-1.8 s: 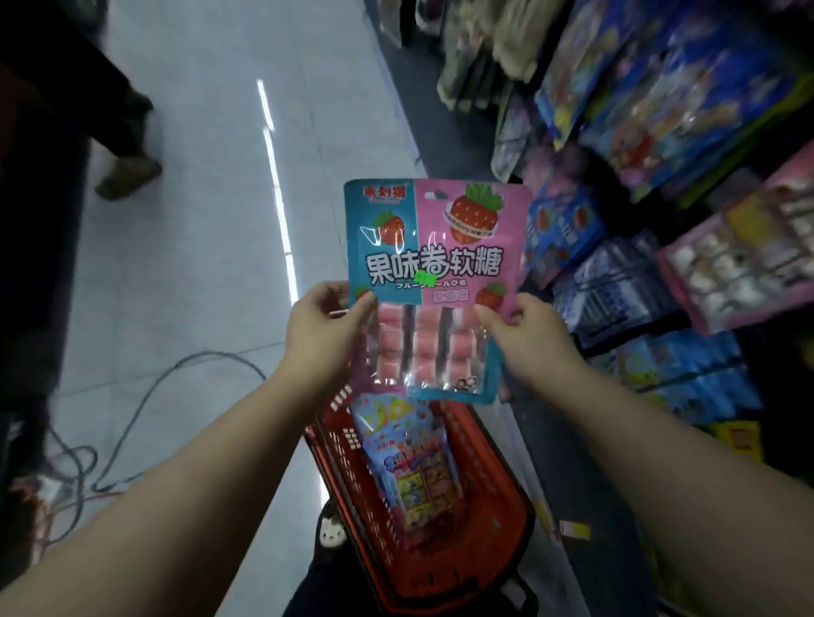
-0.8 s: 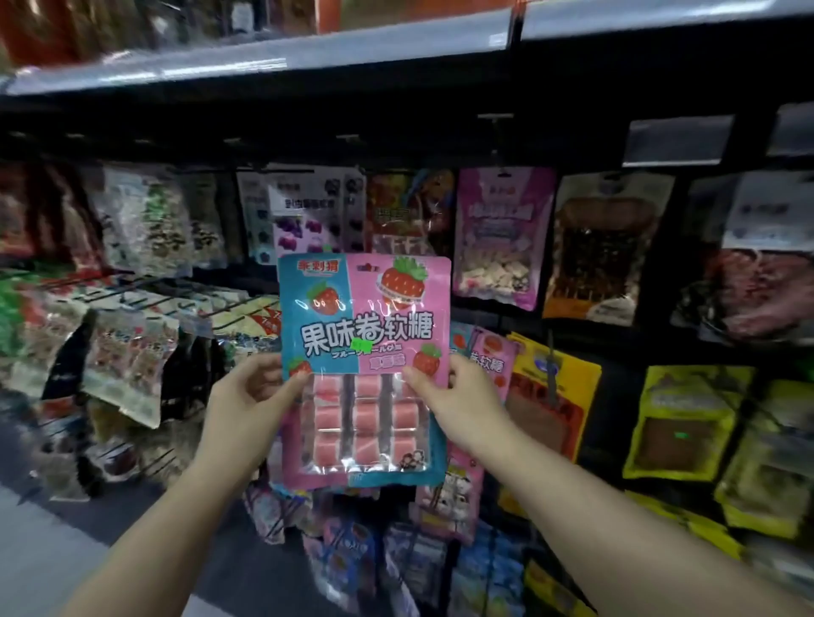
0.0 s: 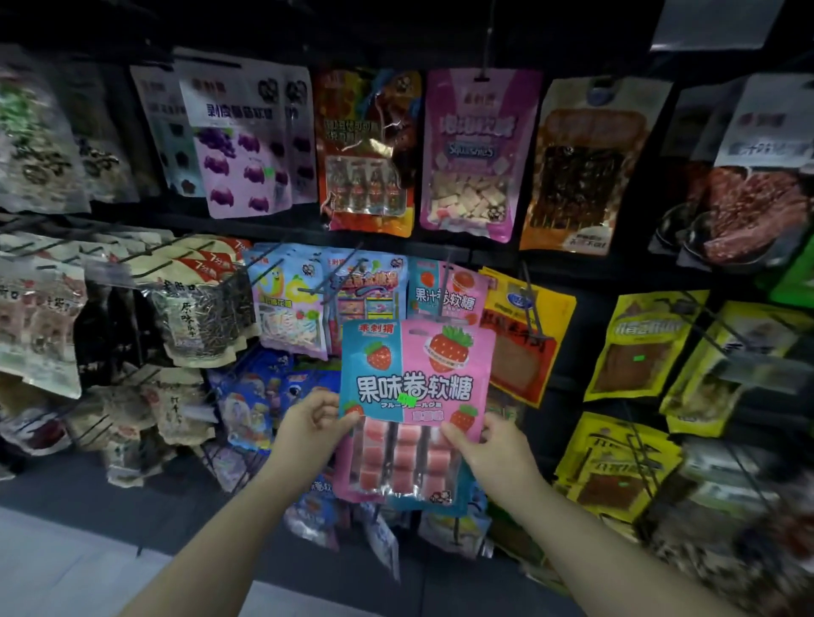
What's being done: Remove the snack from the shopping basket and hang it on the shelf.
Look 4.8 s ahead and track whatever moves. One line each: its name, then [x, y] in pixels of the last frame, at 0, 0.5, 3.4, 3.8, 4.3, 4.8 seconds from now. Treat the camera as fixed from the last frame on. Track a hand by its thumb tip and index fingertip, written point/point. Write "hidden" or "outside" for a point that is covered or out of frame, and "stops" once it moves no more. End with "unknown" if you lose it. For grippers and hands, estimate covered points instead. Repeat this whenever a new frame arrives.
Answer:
pink and teal strawberry gummy pack: [410, 413] [436, 412] [437, 316] stops
left hand: [356, 417]/[348, 417] [391, 419]/[381, 424] [398, 353]/[392, 354] [371, 604]/[368, 608] outside outside
right hand: [440, 424]/[452, 433] [465, 421]/[478, 432] [475, 354]/[491, 340] [452, 566]/[447, 548] outside outside

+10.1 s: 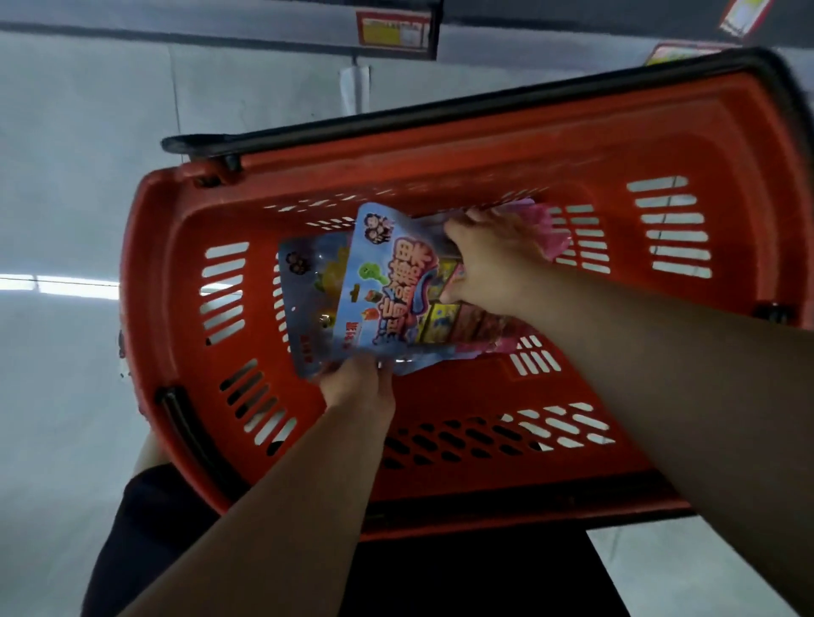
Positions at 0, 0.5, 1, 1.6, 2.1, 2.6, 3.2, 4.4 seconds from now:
left hand: [376, 358]/[367, 345] [86, 165]/[97, 106] unknown

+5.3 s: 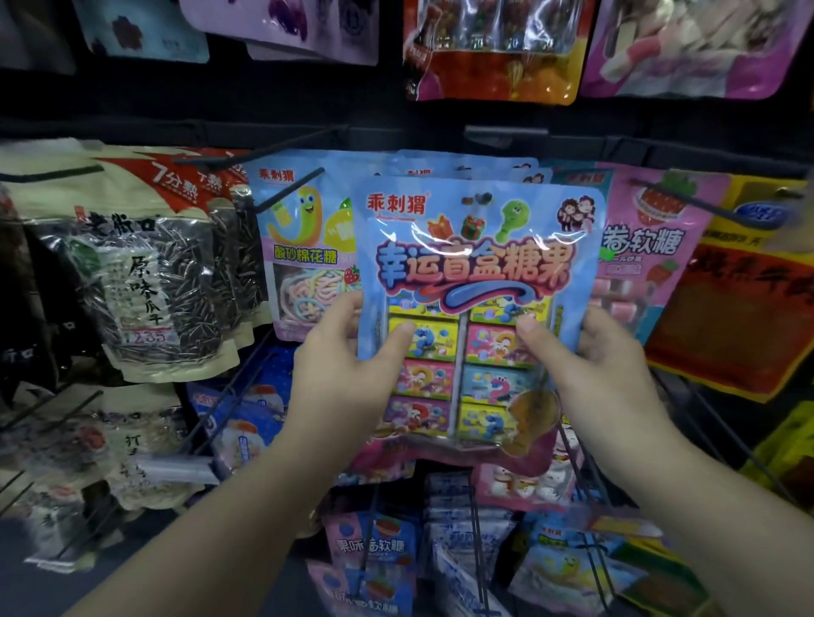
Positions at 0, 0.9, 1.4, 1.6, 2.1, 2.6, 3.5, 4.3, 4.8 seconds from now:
blue blind-box candy pack: [468, 318] [457, 223] stops
blue blind-box candy pack: hidden outside outside outside outside outside outside [438, 278] [453, 267]
left hand: [413, 317]/[396, 294] [542, 602]/[528, 573] outside outside outside outside outside [369, 332]/[369, 289] [394, 300]/[387, 272]
right hand: [520, 316]/[527, 330] [567, 567]/[565, 536] outside outside outside outside outside [553, 302]/[542, 338] [528, 275]/[526, 300]

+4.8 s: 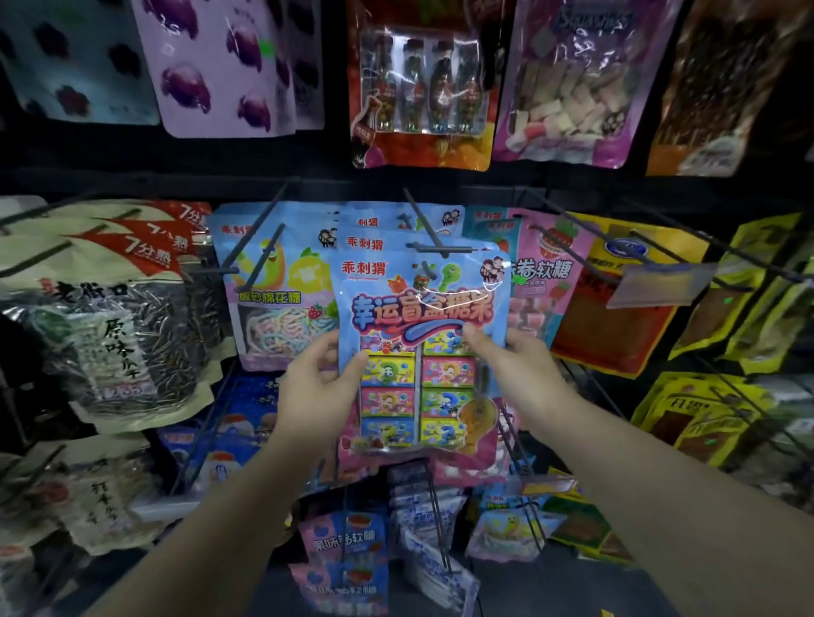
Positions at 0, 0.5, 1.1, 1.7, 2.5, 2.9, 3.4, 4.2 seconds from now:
blue blind-box candy pack: [420, 356] [420, 309] stops
blue and pink marshmallow pack: outside outside outside outside outside [478, 613] [369, 512] [258, 403]
left hand: [364, 346]/[355, 322] [398, 445]/[382, 411] outside outside outside outside [247, 514]/[250, 530] [172, 382]/[173, 389]
right hand: [464, 323]/[464, 340] [501, 443]/[506, 415] outside outside outside outside [433, 481]/[440, 543] [281, 365]/[288, 396]

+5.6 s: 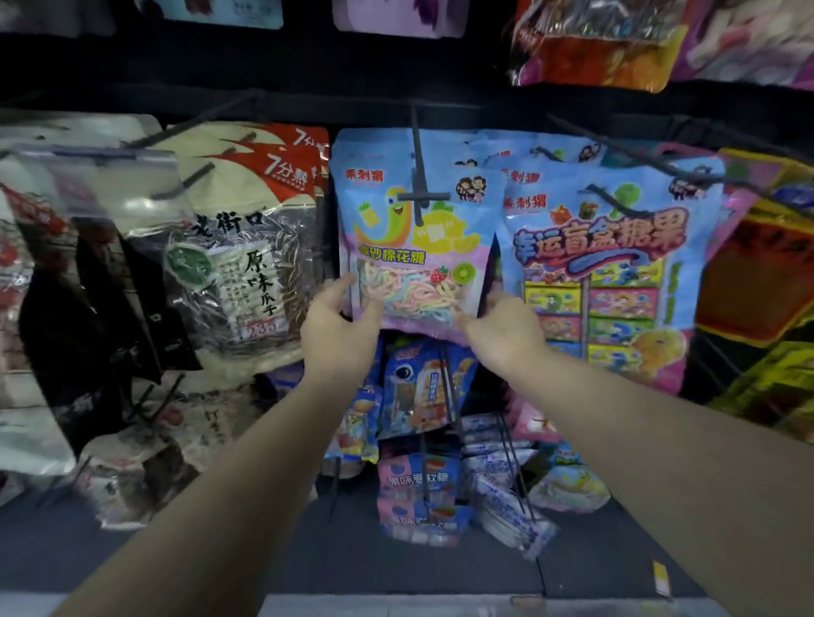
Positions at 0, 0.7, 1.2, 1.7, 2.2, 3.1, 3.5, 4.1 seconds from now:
blue and pink marshmallow pack: [415, 242] hidden hidden hidden hidden hidden [405, 177] [405, 177]
blue and pink marshmallow pack: outside outside outside outside outside [493, 564] [402, 420] [433, 338]
left hand: [378, 289]/[353, 269] outside outside outside outside [420, 583]/[436, 598] [306, 438]/[309, 424] [341, 329]/[341, 323]
right hand: [456, 307]/[473, 309] outside unknown

